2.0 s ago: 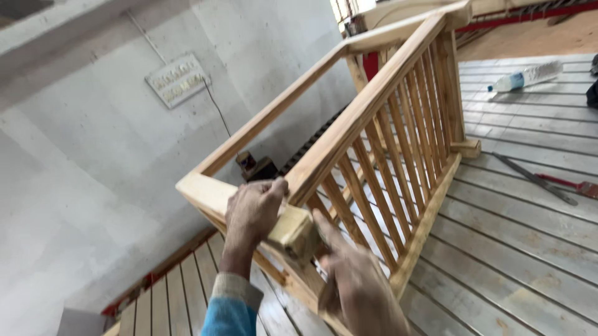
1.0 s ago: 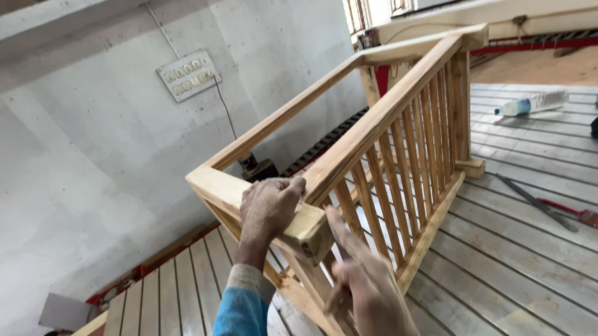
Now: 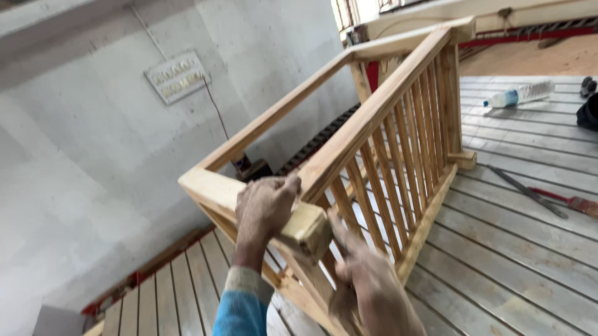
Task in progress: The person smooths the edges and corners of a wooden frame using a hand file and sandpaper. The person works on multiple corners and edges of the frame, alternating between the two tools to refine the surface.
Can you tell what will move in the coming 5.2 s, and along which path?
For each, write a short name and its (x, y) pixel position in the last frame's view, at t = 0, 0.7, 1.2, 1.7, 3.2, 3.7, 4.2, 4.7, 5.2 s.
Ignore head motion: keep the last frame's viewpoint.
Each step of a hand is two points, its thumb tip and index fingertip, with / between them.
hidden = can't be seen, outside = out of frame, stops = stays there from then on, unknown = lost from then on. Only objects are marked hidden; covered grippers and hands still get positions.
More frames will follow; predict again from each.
folded piece of brown sandpaper: (335, 245) (337, 235) (385, 244) (401, 239) (329, 239) (312, 241) (321, 253) (306, 238) (298, 238)
left hand: (292, 177)/(296, 200) (292, 185)/(295, 206) (294, 198)/(295, 189) (334, 218)/(307, 219) (322, 175)/(302, 193) (322, 173)/(296, 194) (322, 182)/(292, 199) (323, 180)/(295, 206) (319, 183)/(291, 213)
right hand: (346, 265)/(336, 220) (349, 262)/(334, 219) (400, 249)/(380, 228) (414, 237)/(399, 232) (339, 234)/(329, 244) (314, 233)/(308, 244) (318, 248)/(314, 252) (314, 239)/(310, 246) (311, 237)/(307, 245)

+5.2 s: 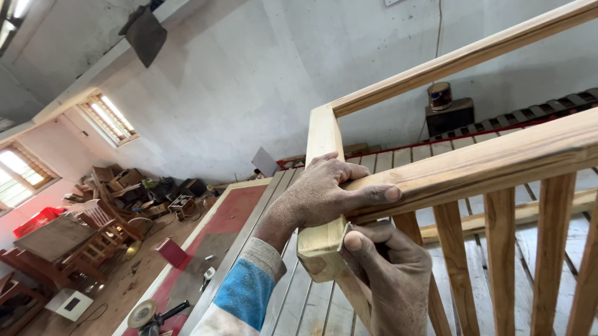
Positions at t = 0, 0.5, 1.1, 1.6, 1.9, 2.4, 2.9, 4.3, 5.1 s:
folded piece of brown sandpaper: (345, 237) (355, 235) (357, 231) (364, 261) (363, 266) (358, 266) (359, 251) (374, 241) outside
left hand: (389, 199)/(362, 206) (395, 200)/(374, 195) (391, 200)/(376, 194) (402, 203)/(378, 197) (399, 203)/(362, 211) (404, 206)/(380, 199) (395, 204)/(383, 200) (403, 209)/(381, 207) (373, 264)/(371, 211)
right hand: (357, 247)/(354, 249) (358, 246)/(355, 246) (366, 244)/(361, 244) (368, 254)/(366, 253) (371, 259)/(369, 255) (362, 256)/(368, 259) (369, 258)/(379, 261) (385, 254)/(384, 269) outside

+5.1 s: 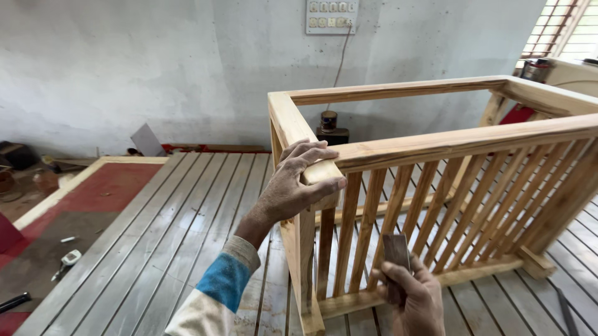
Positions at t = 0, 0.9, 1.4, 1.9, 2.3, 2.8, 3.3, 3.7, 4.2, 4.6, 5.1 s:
folded piece of brown sandpaper: (396, 254) (312, 169) (288, 182) (295, 180) (300, 178) (306, 176) stops
left hand: (343, 185)/(334, 159) (311, 209)/(304, 159) (160, 312)/(128, 184) outside/(29, 218) (172, 269)/(147, 152) (329, 151)/(346, 138) (345, 153)/(347, 147) (344, 154)/(344, 149) (344, 154)/(344, 150) (345, 161)/(342, 149) (346, 160)/(334, 164)
right hand: (389, 264)/(391, 252) (328, 203)/(317, 163) (296, 207)/(293, 167) (301, 219)/(303, 187) (311, 217)/(314, 189) (319, 215)/(313, 167) (315, 206)/(313, 177) (313, 209)/(311, 174) (316, 212)/(314, 175) (325, 213)/(319, 179) (320, 198)/(315, 168)

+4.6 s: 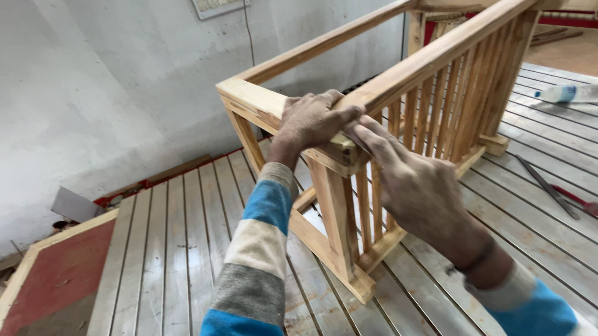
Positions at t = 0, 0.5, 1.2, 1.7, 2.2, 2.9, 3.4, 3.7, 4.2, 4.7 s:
folded piece of brown sandpaper: (354, 136) (352, 135) (348, 129) (350, 118) (351, 116) (356, 138) (345, 131) (344, 137) (347, 122) (353, 121)
left hand: (362, 108)/(342, 102) (363, 107)/(340, 121) (341, 99)/(343, 117) (335, 102)/(338, 114) (329, 91)/(337, 102) (331, 88)/(338, 98) (327, 92)/(336, 103) (327, 90)/(337, 99) (327, 94)/(336, 112) (329, 93)/(336, 103)
right hand: (387, 162)/(368, 130) (374, 149)/(357, 120) (378, 169)/(357, 130) (378, 149)/(358, 118) (381, 147)/(364, 117) (382, 167)/(364, 129) (373, 169)/(354, 130) (378, 169)/(356, 130) (382, 157)/(351, 122) (384, 147)/(357, 117)

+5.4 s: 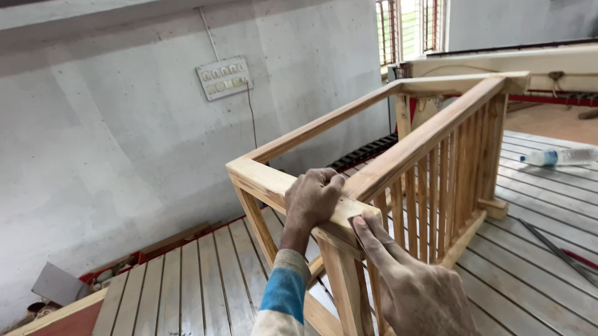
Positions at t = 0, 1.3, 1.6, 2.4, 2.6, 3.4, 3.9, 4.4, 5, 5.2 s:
folded piece of brown sandpaper: (355, 224) (359, 197) (361, 197) (366, 199) (364, 212) (366, 228) (360, 226) (353, 204) (354, 218) (344, 209)
right hand: (392, 245)/(358, 210) (394, 238)/(369, 204) (389, 245)/(367, 208) (392, 240)/(376, 195) (390, 253)/(371, 199) (376, 256)/(375, 215) (382, 241)/(374, 198) (379, 246)/(362, 209) (399, 255)/(361, 227) (382, 240)/(352, 217)

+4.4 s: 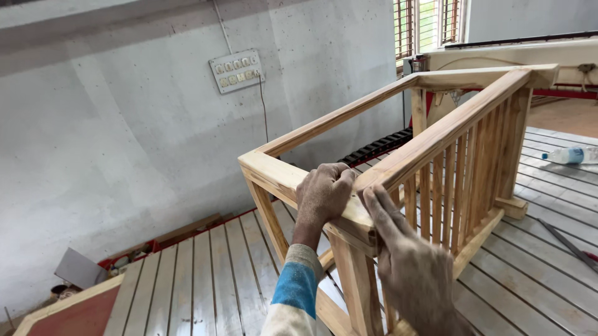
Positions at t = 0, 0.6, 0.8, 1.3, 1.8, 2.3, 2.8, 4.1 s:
folded piece of brown sandpaper: (364, 198) (365, 211) (356, 202) (371, 217) (381, 226) (372, 225) (358, 200) (390, 194)
left hand: (348, 175)/(356, 184) (347, 169)/(355, 173) (350, 174)/(357, 183) (352, 169)/(358, 171) (351, 169)/(357, 174) (349, 168)/(355, 176) (350, 171)/(356, 177) (352, 171)/(358, 180)
right hand: (390, 240)/(374, 202) (411, 250)/(373, 220) (394, 235)/(363, 210) (398, 242)/(362, 218) (414, 252)/(374, 220) (401, 251)/(363, 222) (402, 236)/(365, 210) (409, 231)/(391, 192)

